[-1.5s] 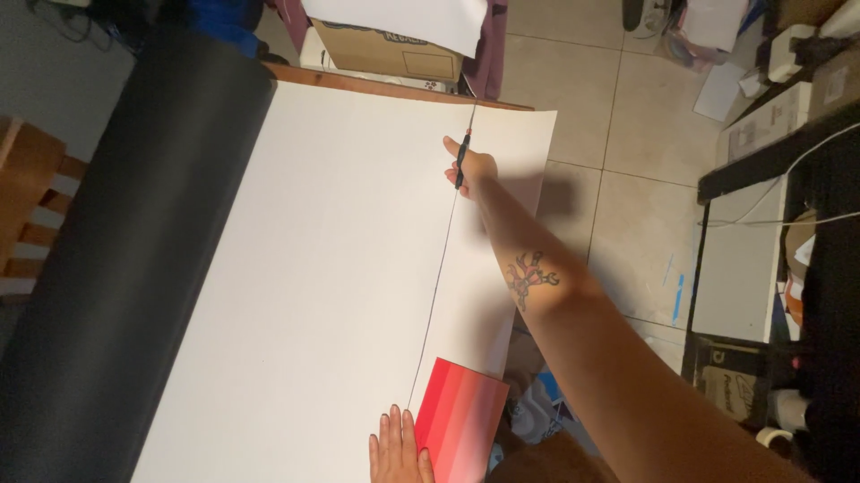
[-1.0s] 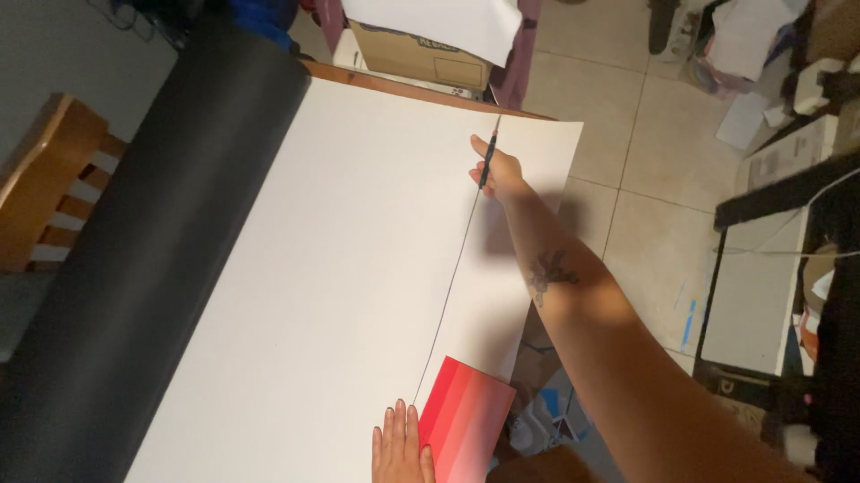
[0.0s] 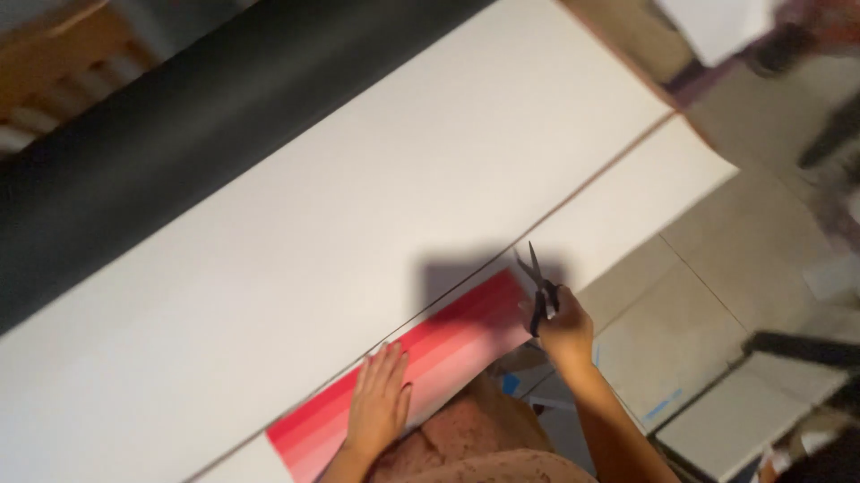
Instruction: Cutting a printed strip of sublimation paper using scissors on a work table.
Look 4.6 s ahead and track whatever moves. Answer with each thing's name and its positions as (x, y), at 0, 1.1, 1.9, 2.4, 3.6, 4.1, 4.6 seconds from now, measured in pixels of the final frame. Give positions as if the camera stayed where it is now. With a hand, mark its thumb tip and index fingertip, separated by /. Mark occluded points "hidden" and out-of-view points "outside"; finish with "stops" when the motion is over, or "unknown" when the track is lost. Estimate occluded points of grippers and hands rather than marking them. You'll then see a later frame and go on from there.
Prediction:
black-handled scissors: (540, 283) hidden (282, 434) (277, 440) (274, 445) outside outside
red gradient printed strip: (403, 380) (388, 384) outside outside outside outside outside
left hand: (407, 387)/(403, 355) outside outside outside outside outside outside/(240, 475)
right hand: (532, 300)/(543, 294) (378, 435)/(385, 399) (285, 468)/(299, 455) (278, 471)/(292, 460) (263, 470)/(279, 471) outside outside

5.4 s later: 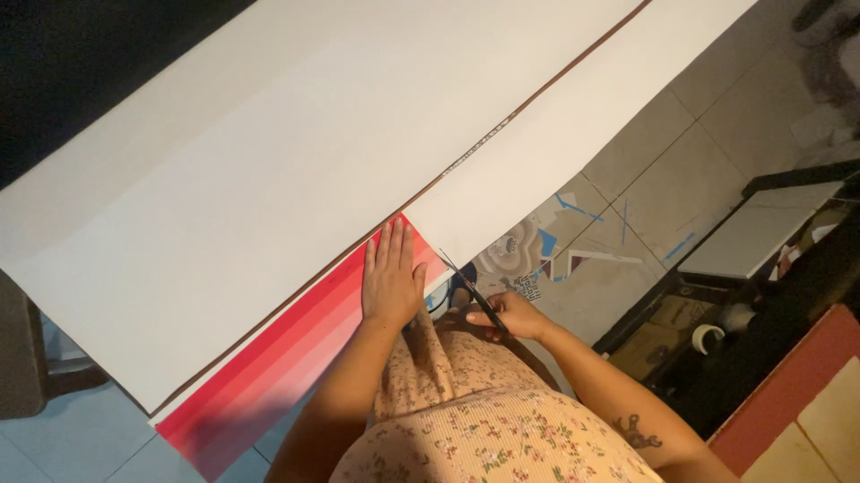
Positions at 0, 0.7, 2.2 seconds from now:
black-handled scissors: (469, 286) (472, 287) (449, 264)
right hand: (466, 319)/(487, 324) (472, 320)/(491, 328) (448, 291)/(464, 301)

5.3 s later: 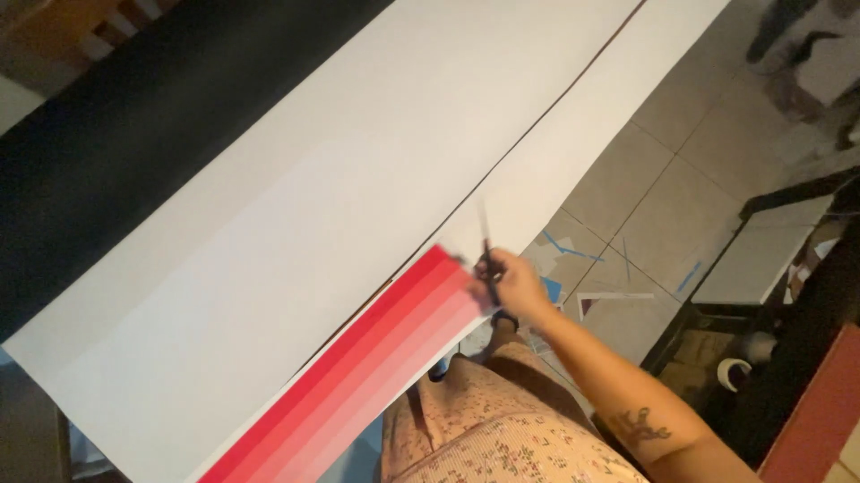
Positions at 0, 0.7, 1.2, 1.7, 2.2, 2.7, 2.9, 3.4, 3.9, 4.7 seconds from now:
black-handled scissors: (488, 256) (609, 96) (605, 101) (597, 97) (596, 98) (588, 90) (551, 91) (543, 79) (637, 93) (562, 120)
red gradient printed strip: (357, 376) (508, 211) (512, 214) (508, 216) (511, 217) (497, 227) (497, 227) (497, 227) (500, 221) (489, 232)
long white strip with black backing: (564, 154) (564, 154) (564, 154) (564, 154) (564, 154) (564, 154) (564, 154) (564, 154) (617, 97) (625, 86)
short white backing piece: (403, 386) (537, 234) (541, 237) (536, 238) (539, 239) (524, 250) (524, 250) (524, 250) (529, 244) (517, 254)
large white sheet on black roll: (349, 181) (349, 181) (349, 181) (349, 181) (349, 181) (349, 181) (404, 126) (390, 143) stops
left hand: (267, 439)/(254, 439) (404, 304)/(396, 306) (417, 307)/(419, 315) (418, 305)/(408, 310) (426, 300)/(407, 311) (382, 307)/(364, 313) (375, 288)/(350, 278) (359, 289)/(338, 283) (408, 312)/(389, 327) (386, 339)/(382, 336)
right hand: (464, 292)/(478, 273) (591, 134)/(603, 123) (589, 137)/(597, 126) (575, 139)/(587, 129) (577, 138)/(589, 128) (588, 115)/(593, 103) (570, 109)/(569, 91) (564, 101)/(562, 80) (601, 120)/(630, 109) (581, 136)/(581, 125)

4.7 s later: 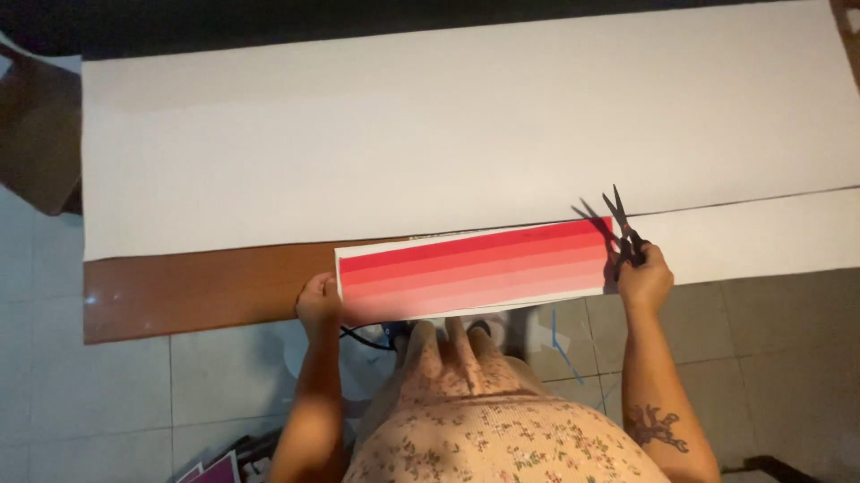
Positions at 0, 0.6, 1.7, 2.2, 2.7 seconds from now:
black-handled scissors: (628, 232) (626, 229) (699, 261) (831, 281) (717, 150)
red gradient printed strip: (477, 270) (473, 276) (472, 279) (469, 269) (383, 177)
long white strip with black backing: (679, 247) (671, 254) (656, 263) (692, 245) (601, 132)
short white backing piece: (481, 306) (474, 311) (474, 316) (471, 305) (387, 211)
left hand: (331, 280)/(332, 275) (317, 272)/(329, 277) (344, 278)/(333, 275) (322, 254)/(318, 244) (249, 179)/(242, 174)
right hand: (630, 259)/(640, 250) (626, 263)/(636, 255) (653, 263)/(689, 276) (759, 251)/(782, 265) (658, 160)/(682, 177)

